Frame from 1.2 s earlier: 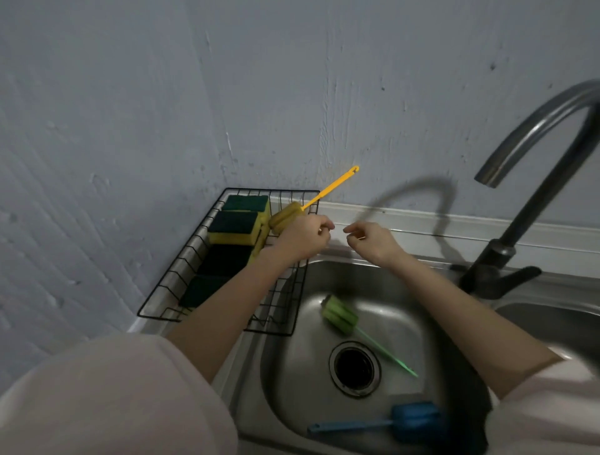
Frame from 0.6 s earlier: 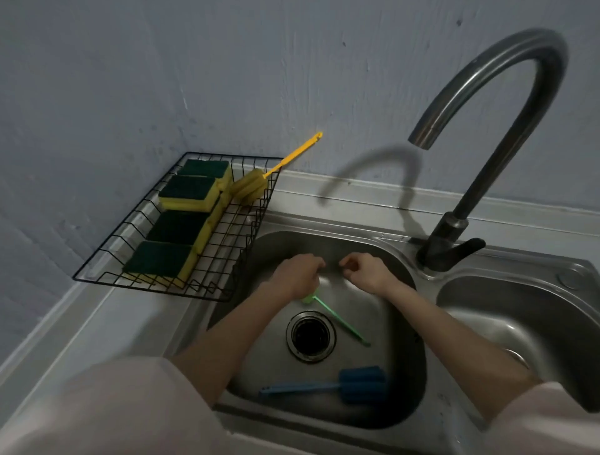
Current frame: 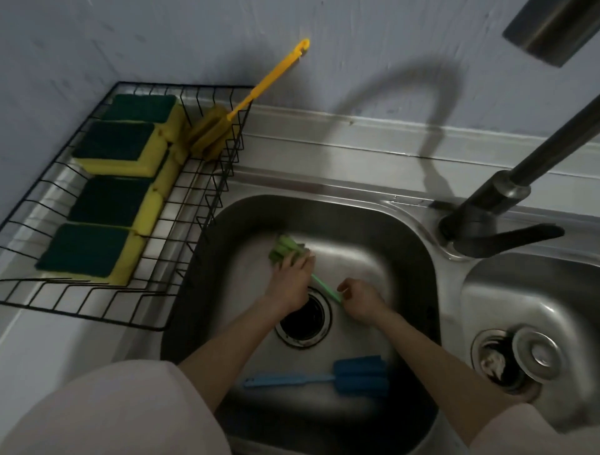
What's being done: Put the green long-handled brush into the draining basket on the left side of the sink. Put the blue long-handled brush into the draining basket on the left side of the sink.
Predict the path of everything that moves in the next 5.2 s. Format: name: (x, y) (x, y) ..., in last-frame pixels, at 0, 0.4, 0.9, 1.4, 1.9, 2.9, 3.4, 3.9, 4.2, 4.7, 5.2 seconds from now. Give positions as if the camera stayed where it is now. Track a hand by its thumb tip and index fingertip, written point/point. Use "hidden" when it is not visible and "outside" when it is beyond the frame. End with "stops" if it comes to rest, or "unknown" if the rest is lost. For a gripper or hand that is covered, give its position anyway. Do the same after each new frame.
green long-handled sponge brush: (316, 280) (315, 279) (324, 270) (336, 223) (266, 131) (236, 114) (245, 115) (230, 125) stops
left hand: (299, 283)/(311, 249) (296, 280)/(308, 248) (295, 281)/(295, 247) (302, 265)/(286, 212) (222, 178)/(203, 126) (211, 157)/(200, 124) (204, 154)/(191, 120) (264, 176)/(271, 152) (320, 286)/(326, 263) (296, 379)/(300, 364) (293, 386)/(297, 366)
right hand: (344, 297)/(339, 287) (336, 301)/(336, 292) (356, 263)/(347, 259) (376, 208)/(361, 196) (316, 93)/(303, 84) (252, 94)/(243, 89) (264, 127)/(267, 123) (302, 234)/(293, 222) (331, 318)/(323, 300) (355, 379)/(344, 349) (351, 387)/(344, 353)

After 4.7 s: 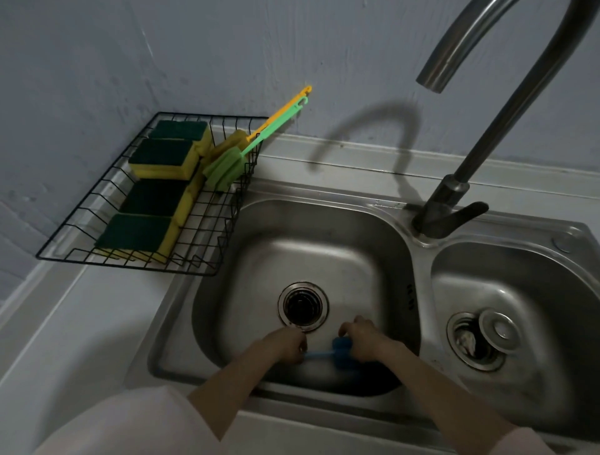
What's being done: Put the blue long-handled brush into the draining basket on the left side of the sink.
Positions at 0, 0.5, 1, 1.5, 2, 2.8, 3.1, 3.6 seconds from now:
blue long-handled sponge brush: (320, 355) (320, 361) (326, 309) (312, 241) (198, 114) (230, 145) (249, 148) (259, 157)
left hand: (301, 353)/(303, 345) (298, 361)/(300, 347) (306, 298)/(308, 292) (279, 227)/(287, 219) (161, 63)/(154, 57) (227, 135)/(232, 121) (225, 196)/(227, 163) (226, 195)/(229, 161)
right hand: (351, 350)/(340, 329) (348, 357)/(341, 333) (356, 310)/(353, 285) (347, 257)/(345, 228) (234, 175)/(250, 147) (228, 151)/(231, 155) (237, 149)/(242, 155) (256, 159)/(257, 160)

